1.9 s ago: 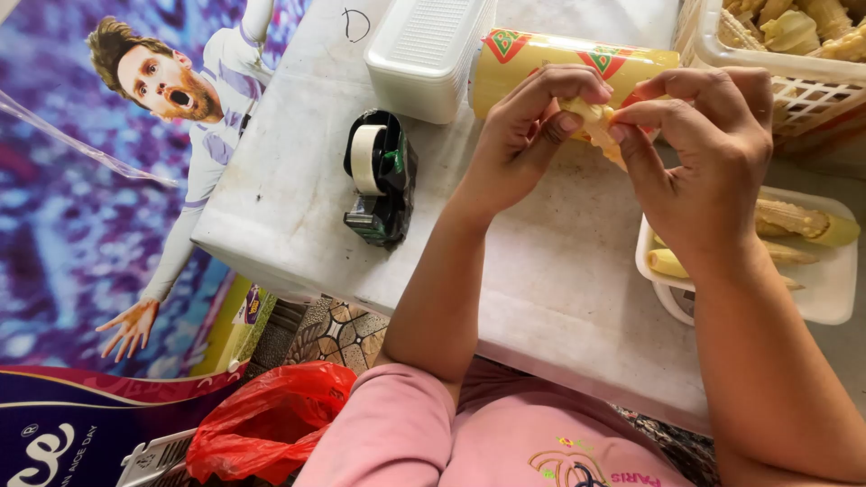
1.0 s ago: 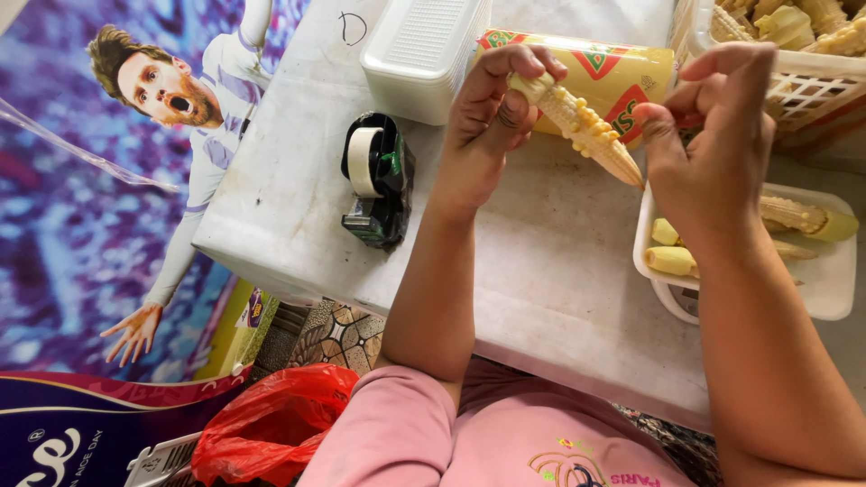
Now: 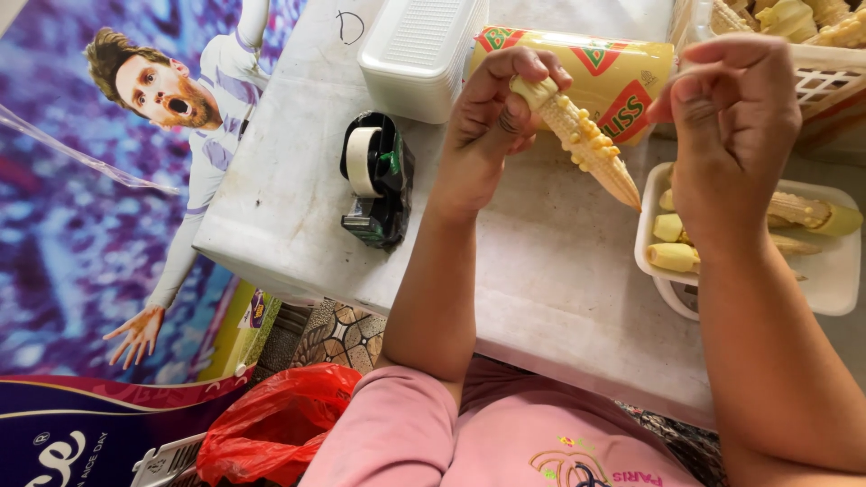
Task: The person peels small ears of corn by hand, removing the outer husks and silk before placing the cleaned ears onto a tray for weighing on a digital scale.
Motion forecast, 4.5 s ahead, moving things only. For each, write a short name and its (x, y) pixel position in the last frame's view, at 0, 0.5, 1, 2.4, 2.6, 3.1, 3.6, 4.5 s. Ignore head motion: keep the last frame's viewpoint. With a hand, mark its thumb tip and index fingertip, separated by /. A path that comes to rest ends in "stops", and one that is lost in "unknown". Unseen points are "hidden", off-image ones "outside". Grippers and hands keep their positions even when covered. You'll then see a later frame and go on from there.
baby corn ear with patchy yellow kernels: (579, 135) (575, 120) (526, 156) (578, 101) (603, 125) (571, 140) (574, 136) (573, 120)
left hand: (521, 100)/(539, 80) (536, 103)/(559, 83) (487, 94)/(501, 74) (542, 75)/(554, 57) (581, 97)/(585, 78) (538, 76)/(568, 69) (548, 81)/(569, 68) (556, 75)/(558, 74)
right hand: (685, 73)/(697, 64) (604, 116)/(602, 140) (678, 93)/(646, 141) (603, 122)/(610, 98) (604, 111)/(616, 96) (618, 89)/(632, 109) (584, 132)/(595, 131) (572, 126)/(607, 98)

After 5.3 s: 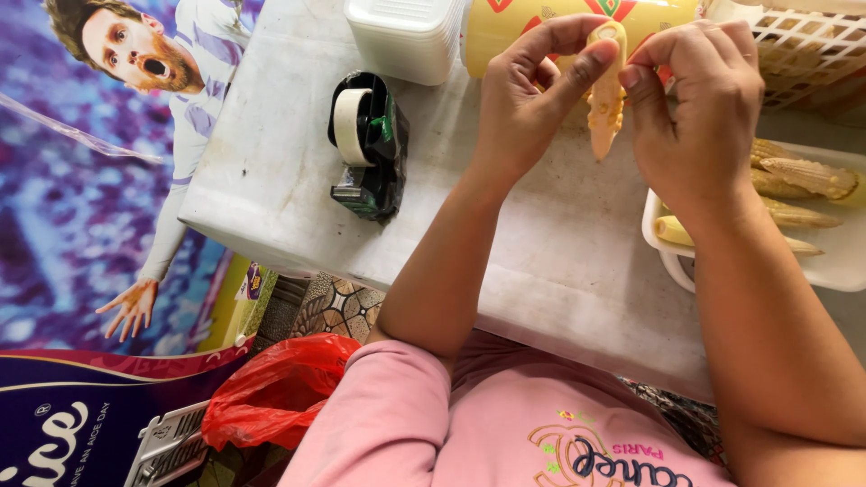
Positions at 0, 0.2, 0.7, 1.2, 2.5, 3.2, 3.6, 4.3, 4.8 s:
baby corn ear with patchy yellow kernels: (605, 92) (597, 101) (585, 77) (669, 200) (810, 204) (807, 197) stops
slender pale baby corn ear: hidden hidden hidden hidden hidden hidden hidden (688, 44) (568, 100)
left hand: (606, 49)/(607, 32) (585, 33)/(594, 24) (537, 23)/(556, 33) (682, 126)/(723, 133) (644, 76)/(668, 84) (627, 83)/(636, 77) (632, 82)/(627, 64) (656, 135)/(661, 98) (574, 142)/(589, 113)
right hand: (632, 56)/(642, 72) (667, 52)/(658, 83) (659, 45)/(685, 40) (734, 163)/(723, 95) (813, 231)/outside outside outside (694, 105)/(735, 80) (562, 153)/(602, 143)

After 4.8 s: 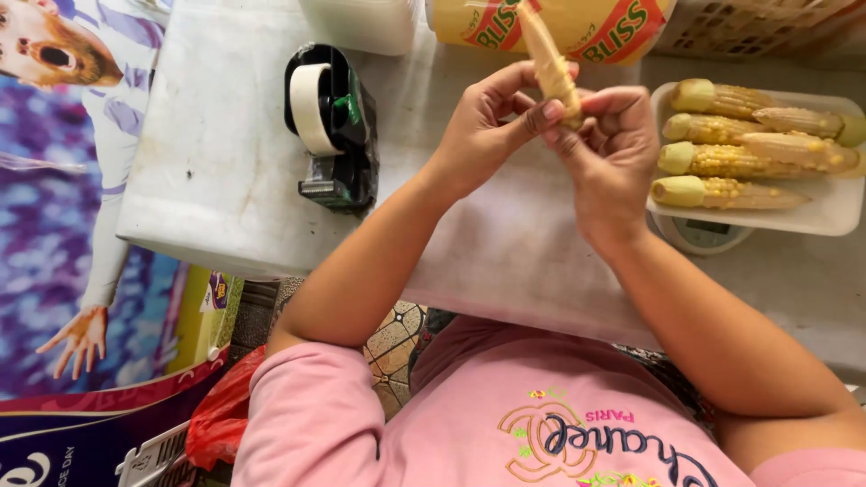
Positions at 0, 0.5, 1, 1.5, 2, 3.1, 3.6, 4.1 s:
slender pale baby corn ear: (549, 65) (556, 109) (543, 91) (520, 72) (533, 85) (520, 78) (520, 47) (568, 84)
left hand: (561, 111)/(571, 77) (575, 123)/(583, 110) (552, 110)/(582, 80) (530, 87)/(561, 57) (543, 97)/(551, 85) (521, 79)/(551, 69) (519, 74)/(515, 75) (556, 124)/(562, 102)
right hand: (546, 124)/(588, 110) (594, 114)/(619, 78) (603, 102)/(600, 117) (589, 116)/(613, 99) (569, 117)/(569, 123) (614, 104)/(607, 107) unknown

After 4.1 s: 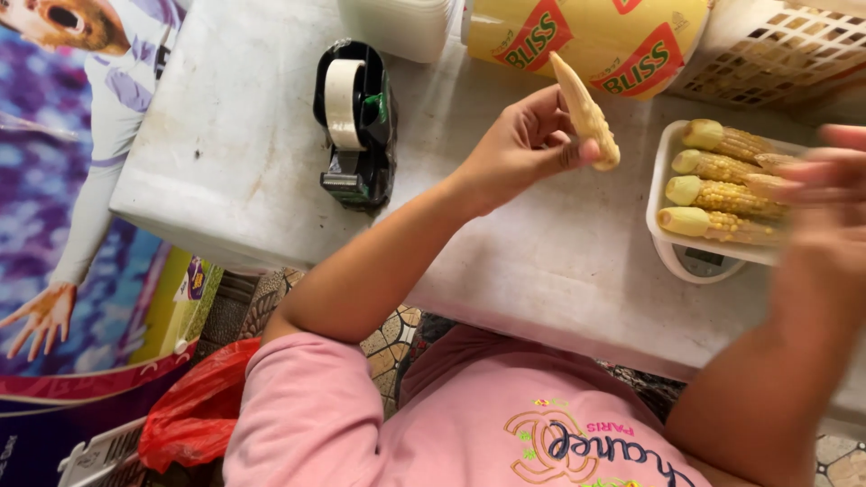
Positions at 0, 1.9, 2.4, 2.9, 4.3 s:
slender pale baby corn ear: (586, 112) (849, 222) stops

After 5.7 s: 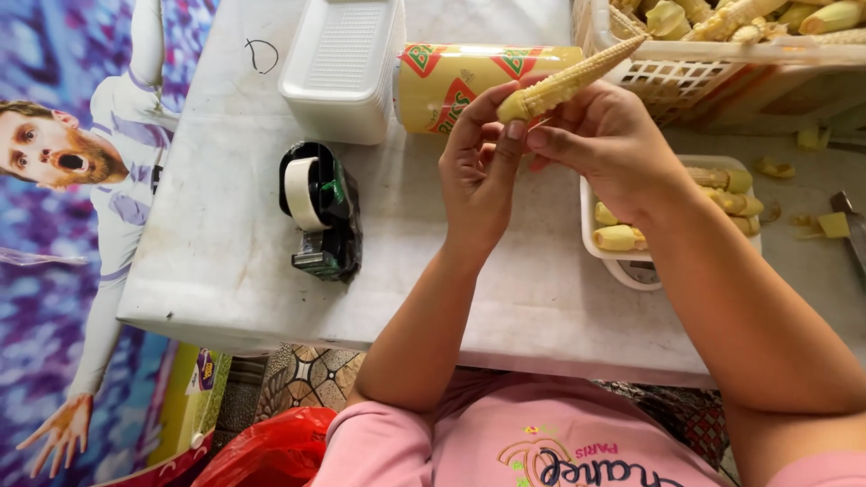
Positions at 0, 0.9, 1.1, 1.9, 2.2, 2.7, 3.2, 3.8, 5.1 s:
baby corn ear with pale green stub: (568, 81) (532, 93) (568, 124) (574, 144) (592, 144) (564, 162) (593, 147) (588, 145) (563, 152)
curled pale piece of corn husk: hidden hidden hidden hidden hidden (536, 129) (520, 167) (520, 167) hidden
left hand: (515, 125)/(509, 92) (478, 116)/(486, 101) (511, 125)/(521, 111) (583, 162)/(566, 129) (569, 151)/(571, 140) (514, 122)/(518, 120) (499, 155)/(496, 117) (505, 134)/(516, 149) (543, 141)/(547, 143)
right hand: (534, 136)/(526, 97) outside unknown

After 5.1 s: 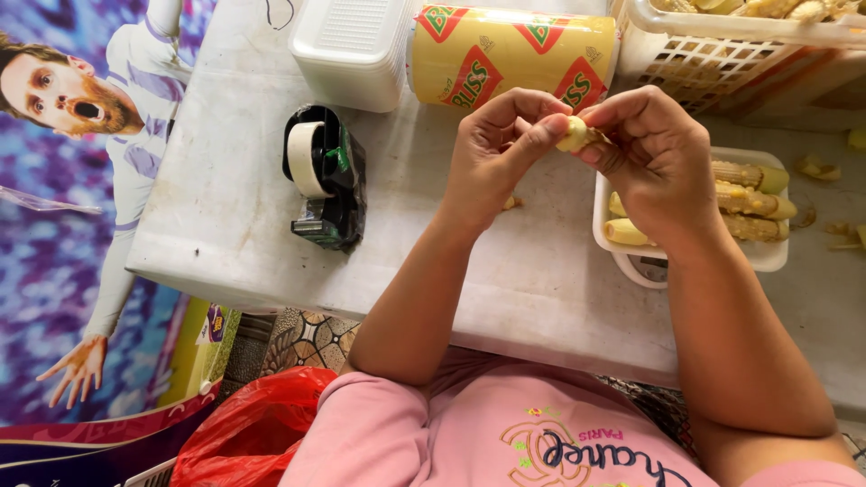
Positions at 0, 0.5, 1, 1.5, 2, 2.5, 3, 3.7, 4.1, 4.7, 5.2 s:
baby corn ear with pale green stub: (579, 134) (570, 144) (584, 127) (588, 124) (586, 111) (582, 114) (601, 124) (580, 121) (578, 136) (538, 116) (556, 117)
left hand: (557, 121)/(562, 123) (554, 121)/(551, 131) (546, 107)/(546, 99) (563, 124)/(576, 112) (574, 124)/(573, 87) (578, 130)/(576, 93) (576, 133)/(572, 97) (580, 133)/(573, 103) (590, 147)/(577, 97) (565, 128)/(551, 91) (558, 130)/(566, 91)
right hand: (581, 145)/(591, 124) (577, 152)/(590, 135) (586, 140)/(614, 111) (589, 134)/(615, 109) (592, 127)/(606, 105) (588, 130)/(606, 110) (575, 135)/(616, 107) (594, 115)/(603, 116) (604, 121)/(608, 128) (620, 116)/(624, 111) (557, 144)/(563, 127)

